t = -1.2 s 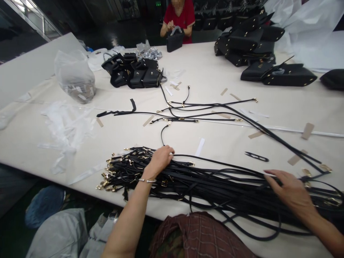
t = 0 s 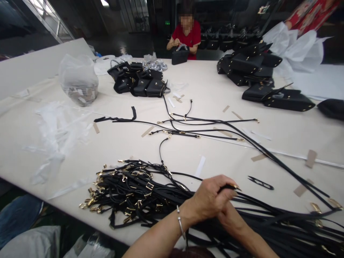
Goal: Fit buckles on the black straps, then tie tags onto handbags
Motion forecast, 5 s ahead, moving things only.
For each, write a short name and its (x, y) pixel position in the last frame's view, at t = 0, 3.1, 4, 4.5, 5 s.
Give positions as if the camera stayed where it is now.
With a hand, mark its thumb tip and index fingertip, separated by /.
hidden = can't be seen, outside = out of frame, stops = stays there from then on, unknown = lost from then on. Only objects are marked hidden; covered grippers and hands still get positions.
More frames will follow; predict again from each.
long black strap with clasp: (274, 162) outside outside outside outside
short black strap with gold buckle: hidden (225, 227) (225, 256) (160, 181) (226, 227)
left hand: (233, 189)/(237, 185) (231, 255)/(233, 256) outside (163, 185)/(166, 180) (228, 241)/(229, 230)

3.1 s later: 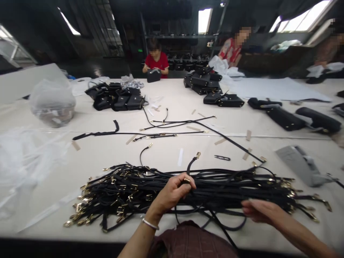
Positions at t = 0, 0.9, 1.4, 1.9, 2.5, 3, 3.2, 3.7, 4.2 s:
long black strap with clasp: (220, 211) (269, 169) (234, 184) (203, 198) (220, 169) (210, 190) (207, 188) (202, 184) (210, 172)
short black strap with gold buckle: (188, 174) (197, 202) (146, 168) (193, 181) (181, 175) (187, 174) (188, 177) (195, 180) (200, 185)
left hand: (192, 186)/(194, 189) (196, 205)/(201, 205) (149, 169)/(151, 167) (194, 187)/(196, 184) (185, 178)/(187, 167) (188, 177)/(191, 165) (191, 181)/(192, 174) (198, 185)/(202, 177) (206, 189)/(207, 182)

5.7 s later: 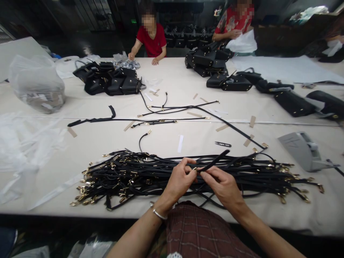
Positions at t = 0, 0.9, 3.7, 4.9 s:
long black strap with clasp: (211, 164) (195, 164) hidden hidden
short black strap with gold buckle: (193, 169) (199, 173) hidden hidden
left hand: (197, 170)/(196, 164) (207, 180)/(206, 171) unknown
right hand: (202, 172)/(199, 173) (205, 168)/(199, 164) unknown

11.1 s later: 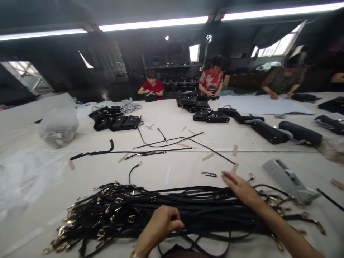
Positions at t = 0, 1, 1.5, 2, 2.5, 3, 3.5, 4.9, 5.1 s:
long black strap with clasp: hidden (191, 185) (194, 178) (184, 173) (192, 192) (205, 190) (204, 192) (203, 202) (202, 203)
short black strap with gold buckle: (154, 153) (154, 153) (154, 155) (169, 164) (182, 190) (185, 203) (183, 207) (179, 210) (179, 211)
left hand: (179, 225)/(178, 227) (182, 174)/(183, 174) (166, 156)/(166, 155) (176, 170)/(177, 165) (187, 195)/(192, 189) (191, 201)/(197, 203) (188, 205)/(188, 212) (187, 210)/(189, 202) (186, 211)/(187, 201)
right hand: (225, 179)/(223, 174) (189, 180)/(191, 189) (191, 174)/(193, 181) (182, 169)/(184, 175) (178, 195)/(185, 172) (219, 167)/(204, 166) (217, 186)/(203, 182) (193, 210)/(193, 208) (193, 210)/(193, 206)

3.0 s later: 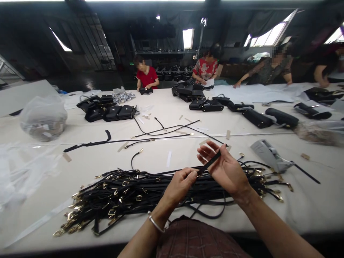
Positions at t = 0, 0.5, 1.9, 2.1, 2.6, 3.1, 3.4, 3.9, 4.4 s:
long black strap with clasp: (210, 163) (208, 165) (207, 173) (207, 174) (206, 174) (205, 174) (206, 174) (187, 192) (185, 173)
short black strap with gold buckle: (195, 173) (192, 177) (188, 180) (189, 181) (187, 181) (187, 181) (187, 182) (188, 181) (191, 184)
left hand: (198, 172)/(202, 175) (194, 177)/(194, 183) (193, 182)/(194, 176) (192, 182)/(192, 175) (192, 182)/(191, 175) (193, 182)/(190, 174) (193, 182)/(190, 174) (196, 183)/(191, 175) (196, 193)/(193, 178)
right hand: (222, 143)/(209, 142) (220, 158)/(207, 157) (200, 180)/(199, 179) (200, 179)/(198, 178) (200, 179)/(200, 179) (201, 179)/(201, 179) (199, 180)/(197, 180) (195, 183)/(194, 184) (196, 177)/(192, 174)

